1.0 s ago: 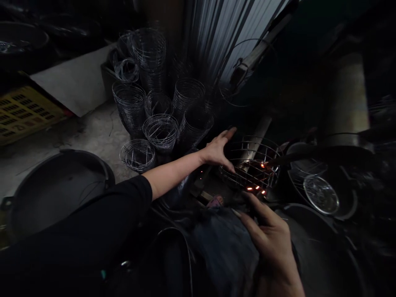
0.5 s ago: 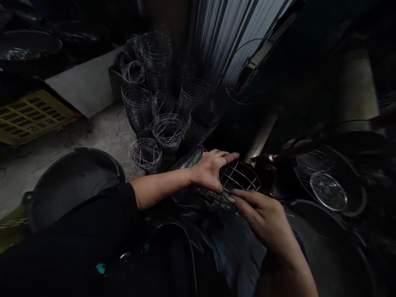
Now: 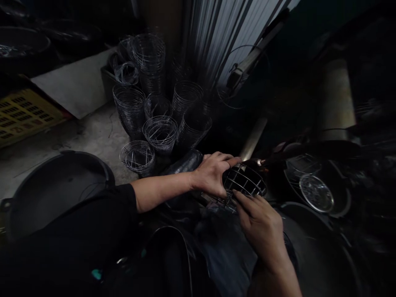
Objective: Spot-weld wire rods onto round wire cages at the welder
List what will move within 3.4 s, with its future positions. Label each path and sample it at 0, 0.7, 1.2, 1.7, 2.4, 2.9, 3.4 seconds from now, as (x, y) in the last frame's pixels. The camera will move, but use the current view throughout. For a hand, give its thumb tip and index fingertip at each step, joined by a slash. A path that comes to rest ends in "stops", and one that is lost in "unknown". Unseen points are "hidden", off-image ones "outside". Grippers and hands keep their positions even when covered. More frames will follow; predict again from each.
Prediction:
round wire cage: (238, 186) (242, 172) (245, 164) (244, 162) (249, 163) (247, 164) (224, 194)
left hand: (235, 197)/(243, 161) (245, 176)/(253, 146) (249, 165)/(256, 138) (249, 138)/(251, 136) (251, 136)/(250, 136) (228, 167)/(226, 140) (214, 205)/(226, 164)
right hand: (238, 200)/(231, 193) (251, 178)/(246, 173) unknown

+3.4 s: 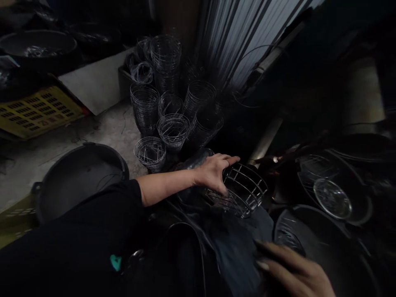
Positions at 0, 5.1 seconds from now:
left hand: (228, 198)/(241, 159) (101, 186)/(98, 185)

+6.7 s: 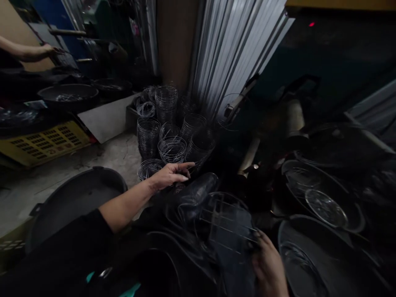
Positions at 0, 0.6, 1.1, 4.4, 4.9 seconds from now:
round wire cage with grid base: (226, 227) (220, 219) (221, 201) (225, 222) (222, 221)
thin wire ring: hidden (196, 192) hidden (187, 200) (208, 197)
left hand: (188, 181)/(195, 165) (196, 190)/(202, 177) (193, 213)/(205, 190) (193, 197)/(194, 176) (212, 193)/(221, 175)
right hand: (253, 234)/(251, 232) (248, 213)/(248, 204) (229, 190)/(231, 195) (254, 217)/(255, 209) (250, 235)/(252, 226)

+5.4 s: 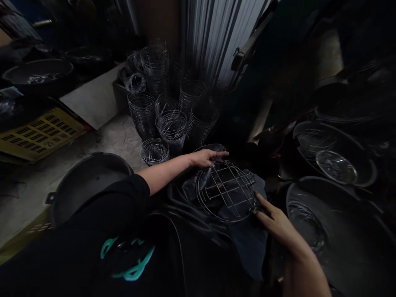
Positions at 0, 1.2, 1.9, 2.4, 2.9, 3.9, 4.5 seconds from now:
round wire cage with grid base: (228, 191) (225, 200) (233, 194) (226, 212) (217, 228) (232, 198) (230, 197)
thin wire ring: (217, 169) (202, 150) (293, 227) (277, 210) (258, 190) (223, 207) (223, 207)
left hand: (210, 167)/(228, 152) (204, 163)/(216, 149) (237, 199)/(238, 180) (239, 203)/(260, 186) (246, 191)/(257, 177) (218, 173)/(229, 155) (215, 175)/(224, 160)
right hand: (252, 208)/(250, 192) (291, 220)/(279, 199) (338, 261)/(338, 240) (358, 278)/(378, 250) (233, 211)/(234, 191) (265, 202)/(265, 194) (259, 200)/(260, 193)

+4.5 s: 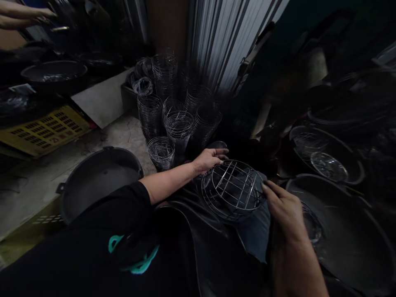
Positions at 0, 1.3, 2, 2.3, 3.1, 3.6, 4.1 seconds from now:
left hand: (222, 165)/(230, 152) (240, 167)/(234, 161) (225, 157)/(224, 155) (222, 160)/(226, 156) (226, 162)/(233, 150) (223, 164)/(234, 151) (209, 171)/(234, 159)
right hand: (262, 186)/(262, 182) (288, 193)/(290, 190) unknown

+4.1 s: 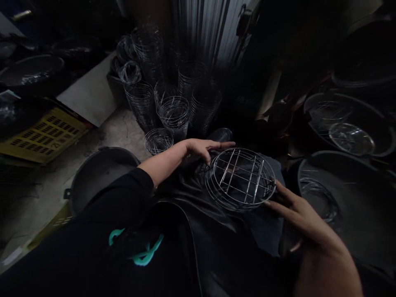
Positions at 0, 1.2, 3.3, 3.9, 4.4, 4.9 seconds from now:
round wire cage with grid base: (243, 177) (252, 174) (240, 174) (242, 175) (243, 176) (249, 142)
thin wire ring: (238, 184) (246, 182) (235, 182) (237, 183) (239, 184) (248, 150)
bunch of short wire rods: hidden hidden (309, 291) (300, 283) (323, 204) (298, 174)
left hand: (209, 165)/(236, 148) (240, 173)/(248, 139) (228, 176)/(235, 146) (228, 178)/(236, 147) (228, 183)/(238, 149) (239, 155)/(243, 118)
right hand: (264, 199)/(264, 179) (349, 270)/(347, 272) (314, 280)/(306, 285) (287, 269)/(289, 275) (330, 208)/(327, 205) (288, 175)/(292, 167)

